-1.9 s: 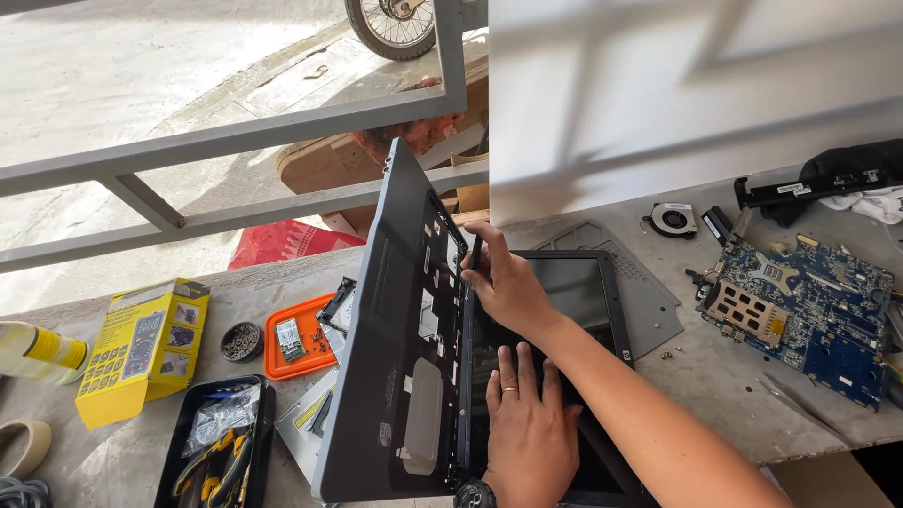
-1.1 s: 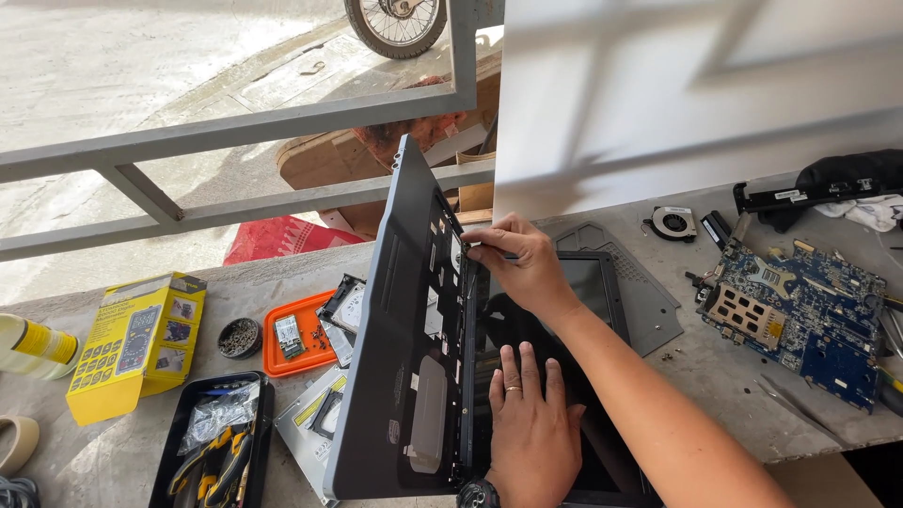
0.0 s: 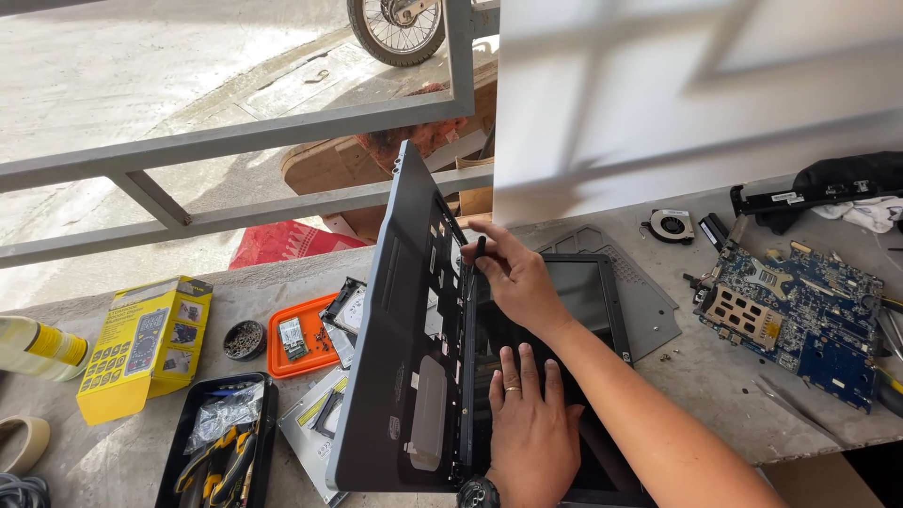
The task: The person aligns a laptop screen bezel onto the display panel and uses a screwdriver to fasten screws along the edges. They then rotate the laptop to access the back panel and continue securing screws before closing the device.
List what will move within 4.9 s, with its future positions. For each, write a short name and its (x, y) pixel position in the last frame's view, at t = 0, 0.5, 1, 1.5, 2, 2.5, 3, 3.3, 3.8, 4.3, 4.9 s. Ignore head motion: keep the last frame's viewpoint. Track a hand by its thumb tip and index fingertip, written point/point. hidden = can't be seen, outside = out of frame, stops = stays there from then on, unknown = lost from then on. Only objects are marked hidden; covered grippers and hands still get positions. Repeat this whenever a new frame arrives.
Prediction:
black precision screwdriver: (480, 250) (479, 262) (484, 263) (512, 259) (733, 296) (735, 284) (499, 355) (473, 378) (458, 393) (449, 397) (450, 397)
left hand: (575, 409)/(550, 362) (574, 411)/(551, 361) (576, 410)/(550, 355) (577, 410)/(551, 361) (577, 410)/(550, 364) (576, 408)/(550, 364) (593, 451)/(558, 397) (609, 489)/(567, 417) (597, 483)/(567, 419) (596, 477)/(572, 422) (605, 491)/(567, 412)
right hand: (483, 259)/(469, 225) (471, 281)/(471, 267) (476, 282)/(471, 265) (494, 273)/(497, 263) (708, 303)/(707, 309) (711, 293)/(707, 297) (492, 381)/(499, 306) (470, 399)/(462, 350) (461, 407)/(448, 372) (449, 401)/(439, 386) (462, 404)/(439, 383)

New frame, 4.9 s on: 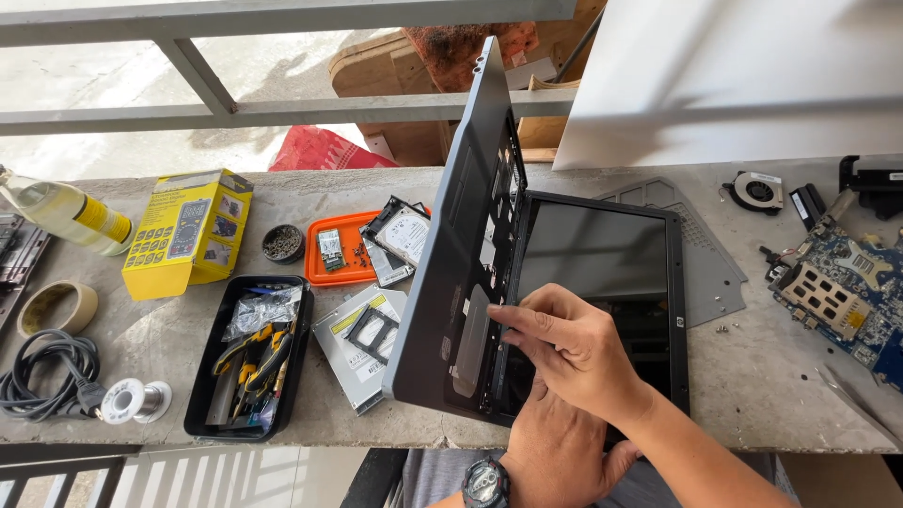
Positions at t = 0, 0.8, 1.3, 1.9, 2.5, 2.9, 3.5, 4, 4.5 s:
black precision screwdriver: (502, 327) (510, 329) (511, 327) (522, 318) (524, 329) (589, 301) (819, 325) (750, 322) (514, 387)
left hand: (643, 445)/(613, 365) (645, 448)/(612, 373) (643, 447)/(613, 368) (633, 439)/(615, 381) (633, 438)/(608, 391) (648, 447)/(607, 360) (645, 444)/(612, 360) (650, 445)/(613, 362) (574, 421)/(586, 382)
right hand: (512, 336)/(495, 311) (513, 334)/(495, 304) (520, 328)/(498, 301) (508, 336)/(511, 322) (503, 343)/(506, 336) (563, 318)/(567, 302) (788, 322)/(791, 327) (714, 330)/(732, 307) (500, 408)/(508, 350)

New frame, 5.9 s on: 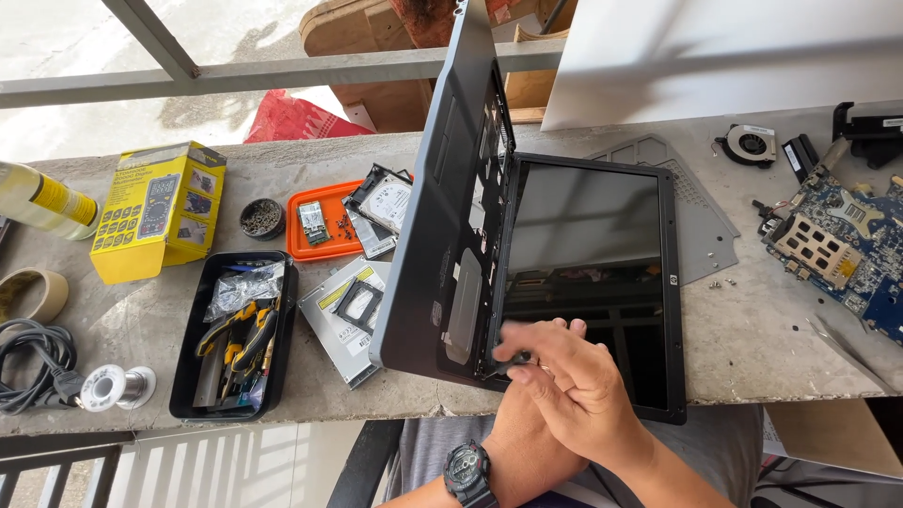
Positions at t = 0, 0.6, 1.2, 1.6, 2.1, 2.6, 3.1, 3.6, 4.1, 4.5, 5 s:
dark gray laptop chassis with screen: (501, 258) (501, 258) (502, 256) (504, 260) (506, 257) (507, 258) (510, 264) (507, 271) (493, 288) (483, 304) (499, 281)
black precision screwdriver: (515, 358) (513, 364) (538, 350) (782, 291) (809, 276) (770, 317) (768, 333) stops
left hand: (490, 434)/(502, 422) (495, 375)/(490, 367) (569, 415)/(570, 389) (617, 418)/(606, 348) (619, 414)/(607, 344) (614, 416)/(608, 347) (590, 408)/(580, 414) (585, 404)/(577, 401) (443, 430)/(444, 413) (483, 408)/(425, 313) (499, 367)/(467, 383)
right hand: (518, 370)/(507, 335) (488, 379)/(494, 360) (518, 366)/(510, 341) (747, 290)/(743, 288) (786, 271)/(783, 275) (775, 342)/(782, 355) (761, 369)/(773, 352) (656, 449)/(658, 428) (596, 442)/(594, 420) (601, 423)/(607, 396) (662, 406)/(668, 377)

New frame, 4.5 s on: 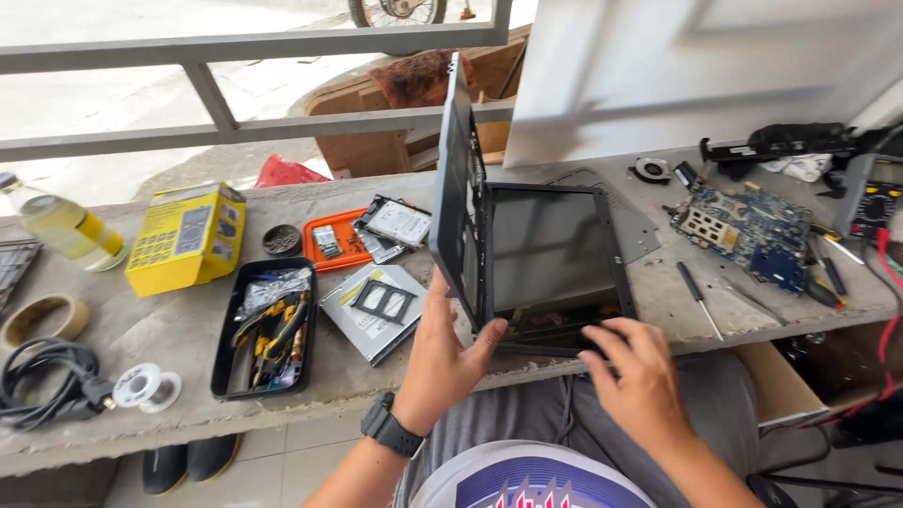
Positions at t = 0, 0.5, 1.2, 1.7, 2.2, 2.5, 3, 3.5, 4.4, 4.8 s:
dark gray laptop chassis with screen: (487, 258) (493, 257) (500, 255) (502, 253) (499, 253) (492, 255) (494, 254) (495, 252) (504, 253) (502, 255)
left hand: (500, 321)/(449, 256) (502, 315)/(479, 330) (491, 312)/(503, 303) (496, 345)/(504, 324) (510, 335)/(500, 307) (492, 327)/(491, 313) (496, 347)/(492, 336) (505, 342)/(472, 352) (492, 342)/(487, 296) (491, 342)/(487, 303)
right hand: (586, 352)/(587, 329) (630, 346)/(630, 325) (628, 352)/(636, 327) (630, 351)/(638, 328) (627, 351)/(634, 327) (631, 354)/(635, 329) (629, 355)/(639, 324) (629, 354)/(637, 326) (632, 353)/(637, 328) (589, 200)/(586, 165)

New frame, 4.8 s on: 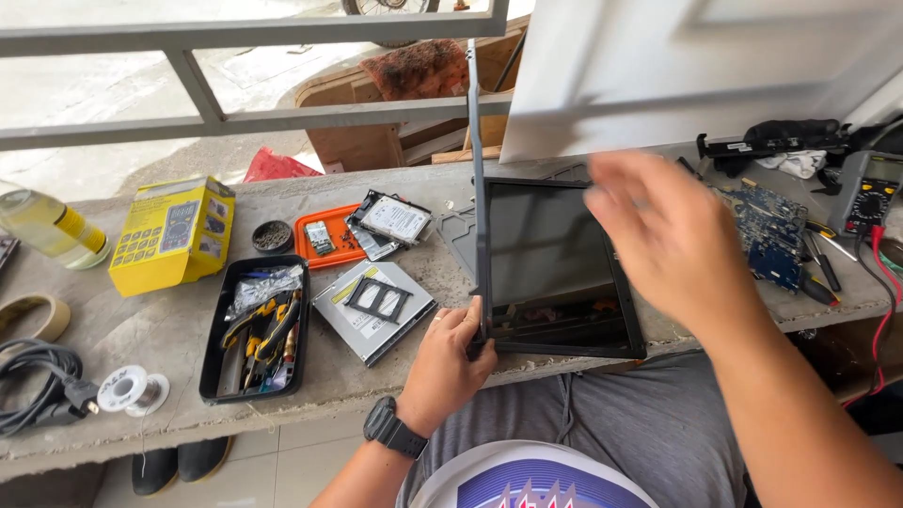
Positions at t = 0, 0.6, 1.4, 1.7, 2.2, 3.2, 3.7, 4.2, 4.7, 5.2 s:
dark gray laptop chassis with screen: (501, 257) (518, 234) (531, 232) (533, 233) (536, 235) (521, 251) (537, 251) (598, 264) (602, 268) (601, 276)
left hand: (489, 345)/(485, 305) (492, 346)/(484, 296) (491, 350)/(488, 296) (484, 244)/(474, 228) (493, 193)/(488, 189) (517, 337)/(495, 308) (485, 321)/(486, 308) (549, 332)/(569, 328) (539, 368)/(542, 368) (558, 397)/(552, 407)
right hand: (594, 205)/(591, 168) (510, 138)/(489, 102) (588, 160)/(565, 110) (566, 154)/(547, 106) (529, 127)/(519, 90) (631, 322)/(648, 346) (668, 288)/(653, 249) (691, 280)/(682, 251) (666, 284)/(701, 224) (648, 315)/(682, 242)

